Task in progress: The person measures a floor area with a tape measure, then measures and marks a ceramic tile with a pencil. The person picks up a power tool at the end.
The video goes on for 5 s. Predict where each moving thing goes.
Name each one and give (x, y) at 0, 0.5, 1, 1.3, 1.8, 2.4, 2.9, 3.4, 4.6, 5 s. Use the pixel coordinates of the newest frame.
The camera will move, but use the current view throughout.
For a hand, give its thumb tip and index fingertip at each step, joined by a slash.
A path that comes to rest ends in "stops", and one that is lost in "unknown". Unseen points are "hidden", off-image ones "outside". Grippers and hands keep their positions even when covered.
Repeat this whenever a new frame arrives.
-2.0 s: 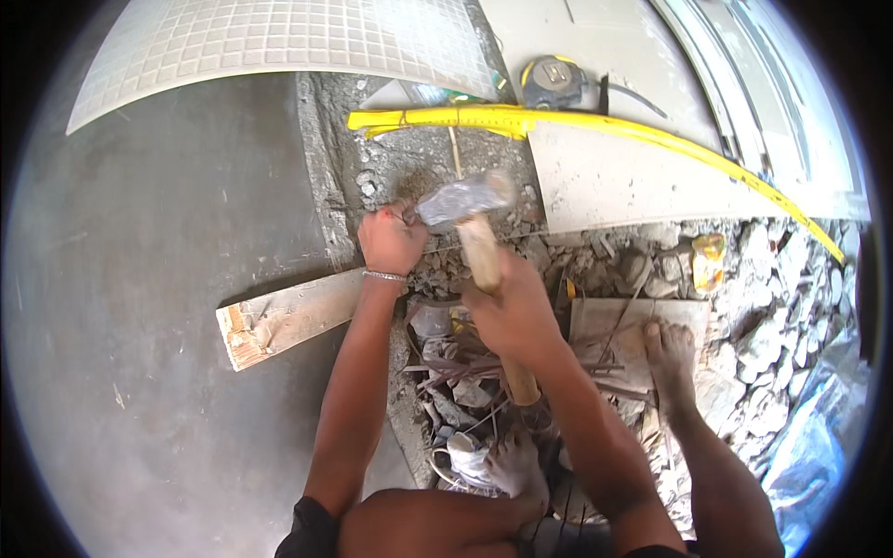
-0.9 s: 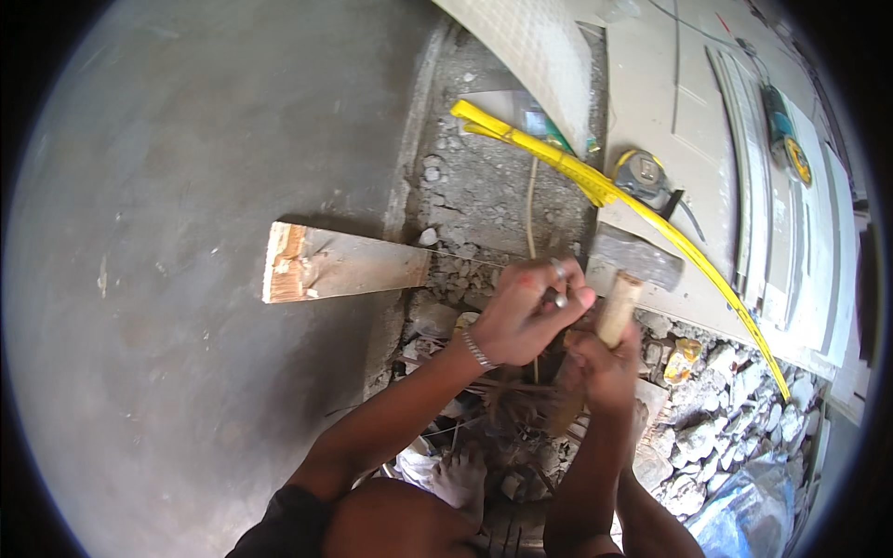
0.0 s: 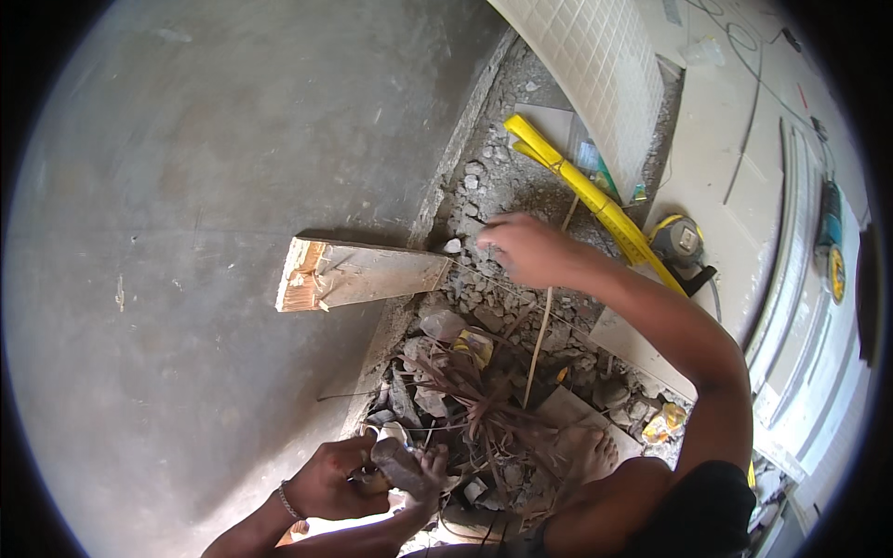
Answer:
wooden-handled sledge hammer: (396, 472) (362, 526) (367, 531) (364, 532) (367, 530) (369, 526) (371, 528) (373, 529) (445, 400) (577, 491)
dark metal chisel: (366, 474) hidden hidden hidden hidden hidden hidden hidden (411, 406) (547, 496)
small whitish piece of rubble: (452, 246) (454, 226) hidden hidden hidden hidden hidden hidden hidden hidden
left hand: (387, 496)/(391, 468) (358, 551)/(360, 516) (432, 482)/(404, 456) (426, 484)/(387, 457) (435, 488)/(384, 465) (434, 492)/(388, 465) (435, 493)/(392, 465) (434, 493)/(390, 464) (455, 424)/(442, 399) (565, 502)/(568, 493)
right hand: (507, 255)/(487, 251) (472, 223)/(464, 220) (480, 239)/(460, 209) (482, 244)/(466, 214) (505, 260)/(490, 252) (482, 247)/(460, 218) (498, 263)/(478, 250) (532, 279)/(504, 263) (426, 514)/(438, 426) (554, 548)/(576, 522)

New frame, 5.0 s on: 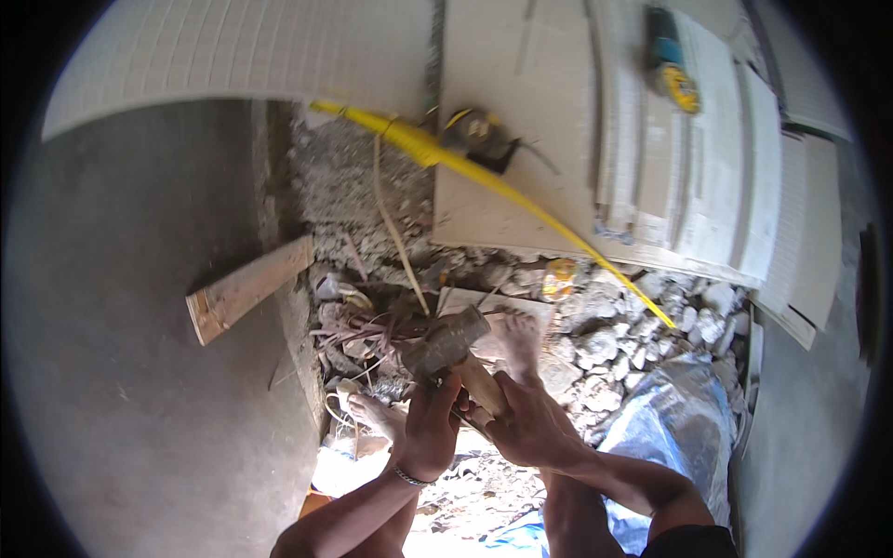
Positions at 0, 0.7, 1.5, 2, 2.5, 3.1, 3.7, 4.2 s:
wooden-handled sledge hammer: (466, 368) (720, 439) (747, 13) hidden hidden hidden hidden hidden
dark metal chisel: (437, 381) (671, 452) (714, 37) hidden hidden hidden hidden hidden
left hand: (453, 380)/(457, 373) outside/(167, 492) (485, 24)/(472, 20) unknown
right hand: (477, 421)/(488, 393) (661, 506)/(672, 471) (762, 90)/(763, 100) unknown

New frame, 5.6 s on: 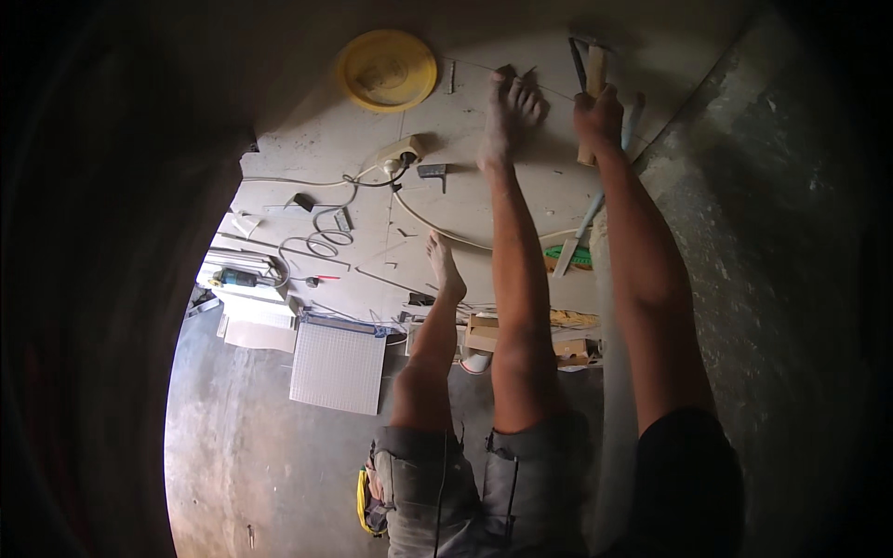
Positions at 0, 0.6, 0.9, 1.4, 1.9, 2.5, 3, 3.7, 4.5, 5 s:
small red tape measure with yellow blade: (313, 282) (313, 282) (313, 282) (313, 282) (313, 282) (313, 282) (313, 282) (313, 282) (373, 343) (455, 433)
left hand: (512, 229)/(474, 207) (511, 213)/(480, 194) (516, 203)/(488, 185) (263, 404)/(235, 361) (106, 536)/(94, 516) (454, 387)/(431, 360) (421, 401)/(415, 385) (352, 327)/(340, 315) (383, 338)/(377, 325) (448, 413)/(455, 407)
right hand: (582, 92)/(601, 90) (566, 92)/(589, 85) (562, 88)/(586, 80) (540, 299)/(561, 285) (502, 442)/(524, 405) (556, 427)/(558, 418) (631, 398)/(629, 393) (483, 402)/(495, 397) (456, 395)/(471, 392) (468, 437)/(463, 433)

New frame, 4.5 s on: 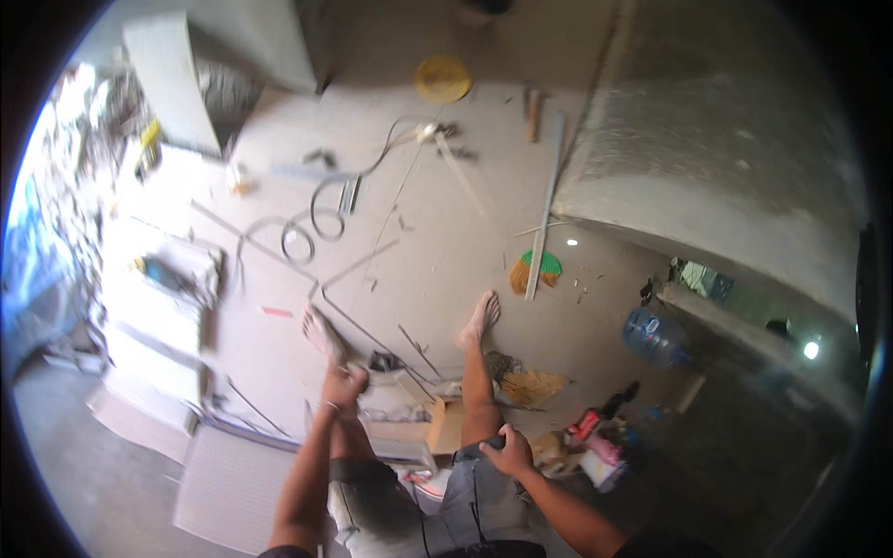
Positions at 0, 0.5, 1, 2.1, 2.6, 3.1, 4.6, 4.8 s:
small red tape measure with yellow blade: (350, 372) (526, 434) (674, 427) (785, 200) (723, 91) (721, 49) (756, 100) (749, 113)
left hand: (362, 372)/(348, 365) (502, 424)/(506, 418) (655, 426)/(647, 424) (764, 197)/(762, 198) (723, 91)/(722, 93) (723, 51)/(721, 51) (759, 108)/(759, 106) (752, 119)/(753, 116)
right hand: (481, 444)/(500, 433) (553, 435)/(542, 431) (685, 442)/(680, 440) (803, 249)/(801, 249) (739, 212)/(737, 213) (749, 164)/(747, 165) (785, 192)/(783, 196) (765, 188)/(761, 192)

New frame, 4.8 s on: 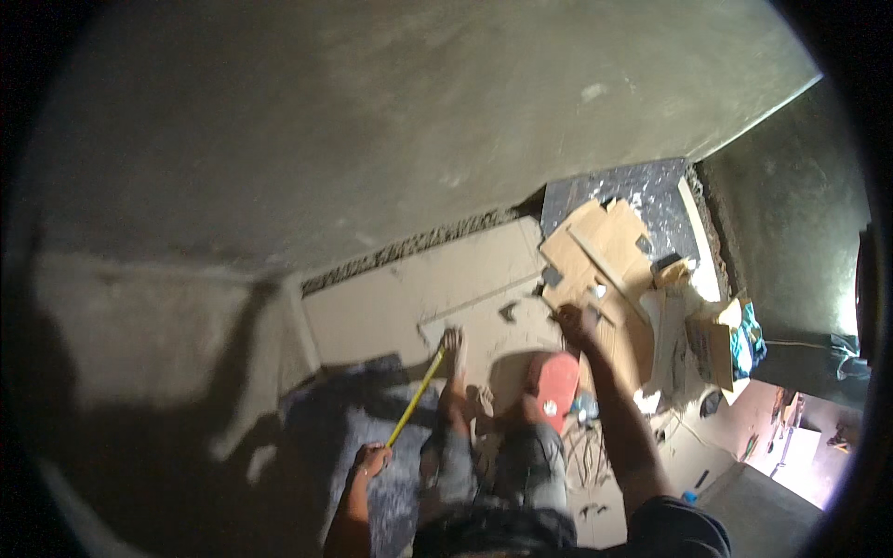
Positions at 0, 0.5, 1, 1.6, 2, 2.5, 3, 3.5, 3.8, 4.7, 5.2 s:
small red tape measure with yellow blade: (381, 453) (408, 338) (418, 301) (420, 305) (472, 288) (526, 292) (525, 274) (531, 265) stops
left hand: (385, 447)/(383, 454) (410, 333)/(410, 338) (420, 294)/(420, 298) (424, 297)/(423, 303) (472, 287)/(472, 288) (517, 273)/(516, 276) (509, 222)/(505, 223) (505, 210)/(504, 213) stops
right hand: (547, 318)/(557, 310) (489, 253)/(506, 242) (470, 239)/(480, 220) (460, 244)/(464, 230) (483, 267)/(483, 270) (521, 282)/(520, 290) (522, 271)/(525, 275) (530, 266)/(534, 267) stops

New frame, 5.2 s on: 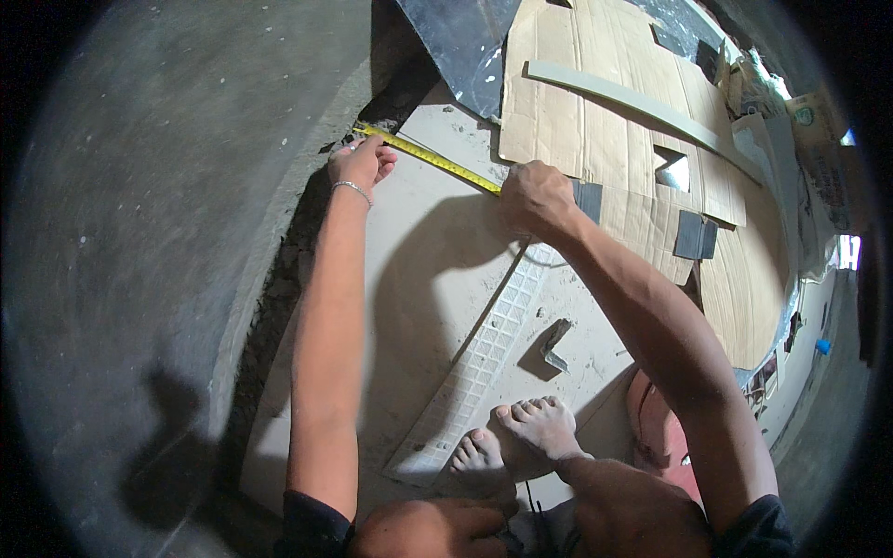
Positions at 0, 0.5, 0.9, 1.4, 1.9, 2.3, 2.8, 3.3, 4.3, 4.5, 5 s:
small red tape measure with yellow blade: (512, 197) (511, 205) (512, 208) (515, 208) (514, 208) (516, 209) (519, 211) stops
left hand: (378, 136)/(377, 141) (382, 136)/(377, 142) (385, 134)/(381, 143) (386, 135)/(384, 142) (386, 135)/(383, 143) (388, 135)/(385, 145) (388, 135)/(387, 146) (391, 134)/(390, 145) (397, 135)/(396, 147) stops
right hand: (509, 201)/(521, 201) (509, 207)/(517, 204) (505, 213)/(516, 211) (510, 214)/(522, 212) (511, 216)/(519, 212) (510, 216)/(519, 210) (510, 213)/(522, 212) (515, 219)/(525, 213) (516, 207)/(531, 208) (518, 208)/(530, 208) (513, 215)/(532, 213)

